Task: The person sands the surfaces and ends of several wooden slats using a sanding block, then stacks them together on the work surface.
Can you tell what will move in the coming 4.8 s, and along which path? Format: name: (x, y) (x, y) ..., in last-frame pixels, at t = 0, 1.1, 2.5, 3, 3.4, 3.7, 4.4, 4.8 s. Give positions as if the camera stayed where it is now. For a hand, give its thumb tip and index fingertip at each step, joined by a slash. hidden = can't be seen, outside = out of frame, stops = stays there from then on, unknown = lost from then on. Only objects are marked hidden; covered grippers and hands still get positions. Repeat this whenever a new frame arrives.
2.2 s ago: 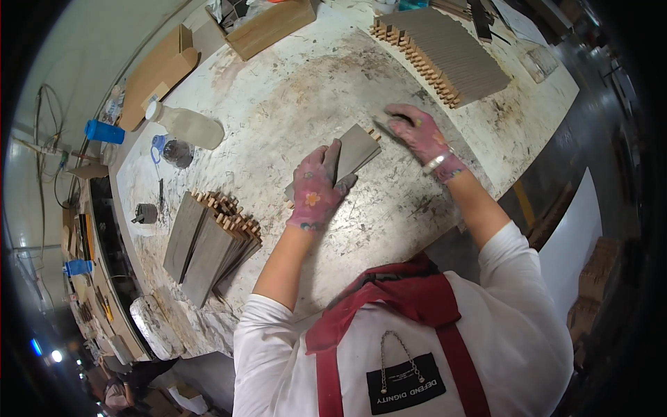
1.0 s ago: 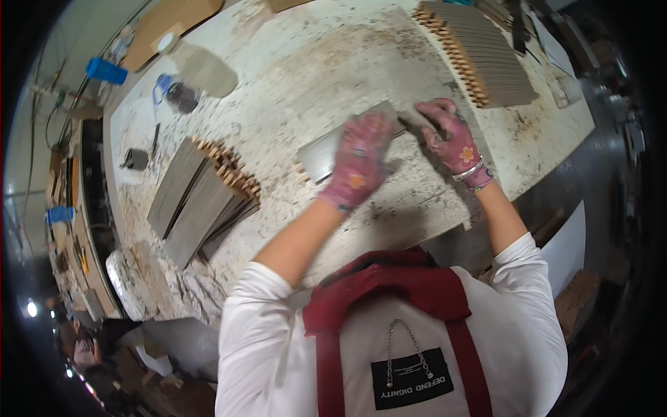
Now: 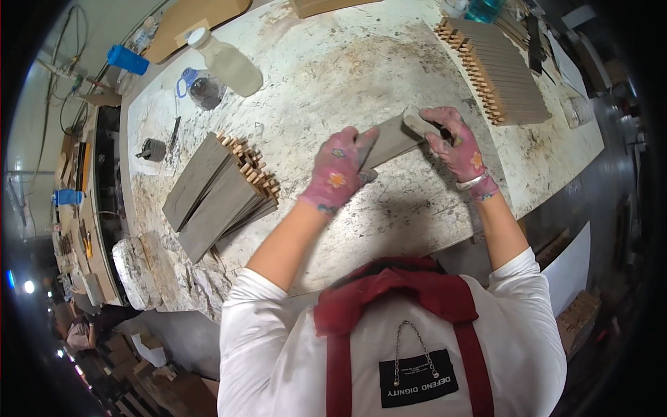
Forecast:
grey sanding block: (420, 124) (440, 131) (355, 107) (399, 123) (337, 182) (354, 171) (396, 144) (420, 129)
grey wooden slat with dowels: (377, 144) (368, 152) (376, 151) (362, 139) (362, 138) (363, 139) (374, 137) (383, 150)
left hand: (374, 170)/(369, 132) (329, 169)/(317, 127) (391, 161)/(380, 137) (350, 129)/(353, 119) (342, 135)/(351, 125) (345, 138)/(354, 122) (372, 162)/(368, 128) (376, 169)/(374, 151)
right hand: (428, 134)/(425, 114) (442, 137)/(442, 120) (363, 118)/(349, 106) (402, 132)/(402, 116) (352, 184)/(339, 177) (432, 141)/(428, 124) (450, 162)/(450, 144) (417, 139)/(417, 122)

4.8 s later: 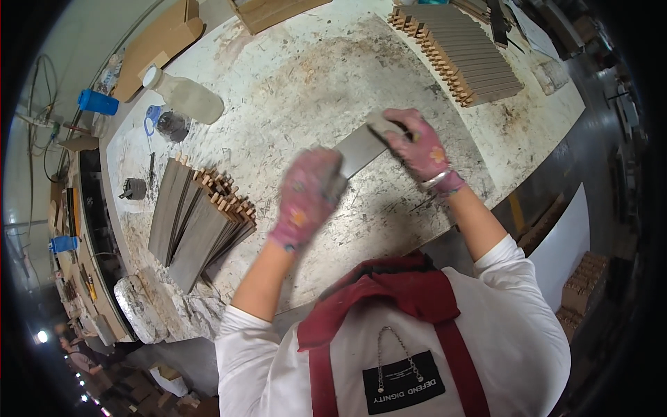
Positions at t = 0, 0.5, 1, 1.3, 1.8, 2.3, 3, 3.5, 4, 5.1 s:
grey sanding block: (384, 127) (375, 117) (404, 150) (300, 160) (292, 167) (463, 125) (414, 148) (339, 184) (285, 264) (459, 149)
grey wooden slat with dowels: (347, 156) (340, 166) (341, 164) (340, 163) (344, 163) (344, 163) (227, 222) (185, 222) (194, 214) hidden
left hand: (343, 176)/(338, 159) (366, 209)/(366, 182) (366, 204)/(360, 175) (372, 202)/(364, 174) (374, 201)/(366, 177) (324, 215)/(300, 186) (242, 240)/(211, 211) (207, 255)/(181, 214) (181, 190)/(169, 170) (405, 95)/(398, 81)
right hand: (381, 138)/(379, 120) (372, 126)/(372, 121) (408, 155)/(405, 137) (321, 167)/(307, 152) (308, 169)/(300, 159) (458, 129)/(456, 114) (422, 151)/(419, 131) (359, 179)/(350, 160) (297, 263)/(288, 241) (449, 161)/(446, 143)

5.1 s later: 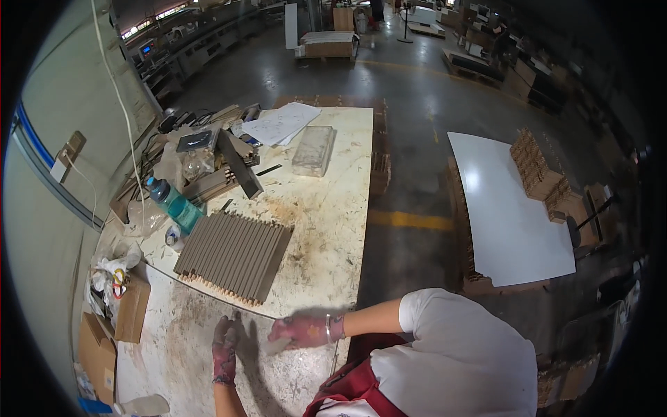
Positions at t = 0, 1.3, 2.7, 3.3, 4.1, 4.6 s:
grey sanding block: (277, 345) (287, 360) stops
bunch of grey wooden slats: (257, 265) (265, 267) (222, 365) stops
bunch of grey wooden slats: (208, 250) (208, 250) (208, 250) (222, 245) (229, 252) (187, 272)
left hand: (230, 328)/(224, 316) (277, 300)/(236, 283) (217, 402)/(191, 386) (196, 265)/(179, 261) (202, 267)/(189, 267) (163, 293)/(148, 290)
right hand: (286, 350)/(272, 342) (269, 227)/(267, 217) (232, 309)/(226, 290) (223, 206)/(221, 198) (232, 219)/(226, 210) (188, 240)/(185, 226)

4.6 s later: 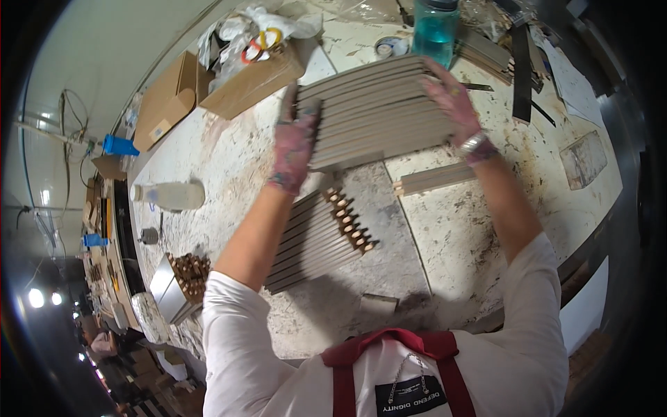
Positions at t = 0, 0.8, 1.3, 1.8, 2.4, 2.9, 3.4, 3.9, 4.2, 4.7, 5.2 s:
grey sanding block: (378, 305) (378, 305) (378, 305) (381, 304) (383, 303) (396, 259) (420, 274) (404, 278) (414, 297) (390, 311) (292, 323)
bunch of grey wooden slats: (311, 242) (311, 242) (300, 233) (306, 227) stops
bunch of grey wooden slats: (373, 111) (267, 175) stops
grey wooden slat with dowels: (438, 175) (445, 168) (400, 235) (332, 255) (338, 246) (335, 241) (344, 251) (341, 264) (345, 291) (340, 289) (340, 286)
grey wooden slat with dowels: (440, 183) (445, 179) (392, 260) (315, 296) (309, 307) (278, 347) (278, 347) (322, 352) (319, 359) hidden hidden
left hand: (315, 108)/(293, 86) (278, 264)/(256, 236) (306, 265)/(293, 236) (283, 271)/(281, 254) (292, 282)/(283, 264) (316, 288)/(312, 274) (330, 293)/(320, 257) (341, 293)/(339, 267) (347, 316)/(345, 292) (350, 307)/(350, 285) (365, 312)/(363, 292)
right hand: (418, 83)/(418, 60) (450, 185)/(437, 139) (408, 269)/(401, 243) (337, 282)/(317, 263) (386, 315)/(393, 289) (404, 271)/(406, 249) (425, 282)/(423, 266) (411, 285)/(406, 268) (407, 295)/(418, 271) (388, 317)/(401, 290) (313, 323)/(294, 312)

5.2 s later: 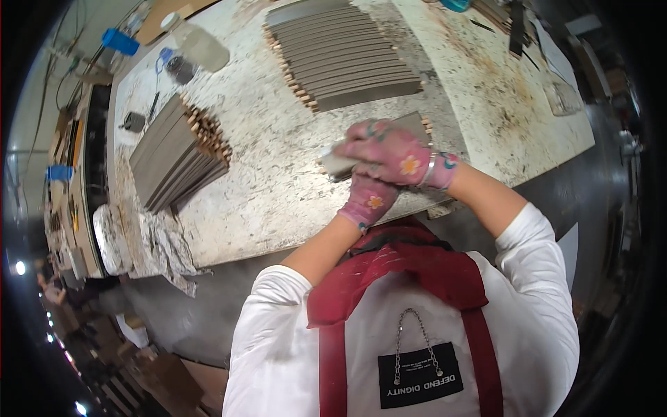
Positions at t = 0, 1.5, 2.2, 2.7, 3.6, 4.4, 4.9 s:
grey sanding block: (340, 162) (391, 107) (389, 107) (461, 108) (440, 122) (356, 178) (356, 183)
grey wooden slat with dowels: (377, 145) (368, 147) (368, 147) (385, 139) (392, 143) (386, 143) (385, 144)
left hand: (402, 175)/(401, 151) (322, 182)/(312, 183) (318, 171)/(310, 175) (362, 163)/(355, 117) (383, 160)/(380, 115) (374, 138)/(380, 122) (378, 137)/(384, 121)
right hand: (363, 166)/(342, 149) (397, 119)/(396, 100) (398, 116)/(396, 99) (471, 115)/(461, 106) (442, 123)/(443, 110) (369, 176)/(363, 168) (375, 183)/(367, 176)

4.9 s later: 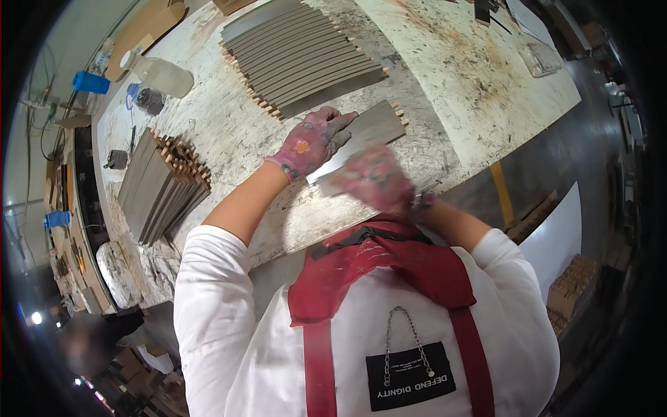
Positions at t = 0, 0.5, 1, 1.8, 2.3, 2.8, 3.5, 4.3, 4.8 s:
grey sanding block: (333, 183) (391, 129) (290, 128) (392, 105) (370, 115) (424, 103) (406, 127) (304, 138) (446, 94)
grey wooden slat with dowels: (354, 140) (346, 142) (347, 146) (332, 136) (137, 169) (138, 170) (130, 176) stops
left hand: (347, 134)/(351, 116) (383, 155)/(382, 129) (392, 169)/(386, 143) (317, 134)/(316, 122) (127, 171)/(127, 162) (148, 177)/(135, 142) (348, 167)/(346, 135) (384, 190)/(377, 161) (339, 165)/(324, 128)
right hand: (352, 181)/(343, 176) (404, 147)/(395, 121) (308, 138)/(290, 127) (406, 115)/(398, 89) (380, 122)/(372, 97) (432, 112)/(430, 95) (406, 139)/(412, 120) (318, 145)/(304, 133) (446, 102)/(446, 87)

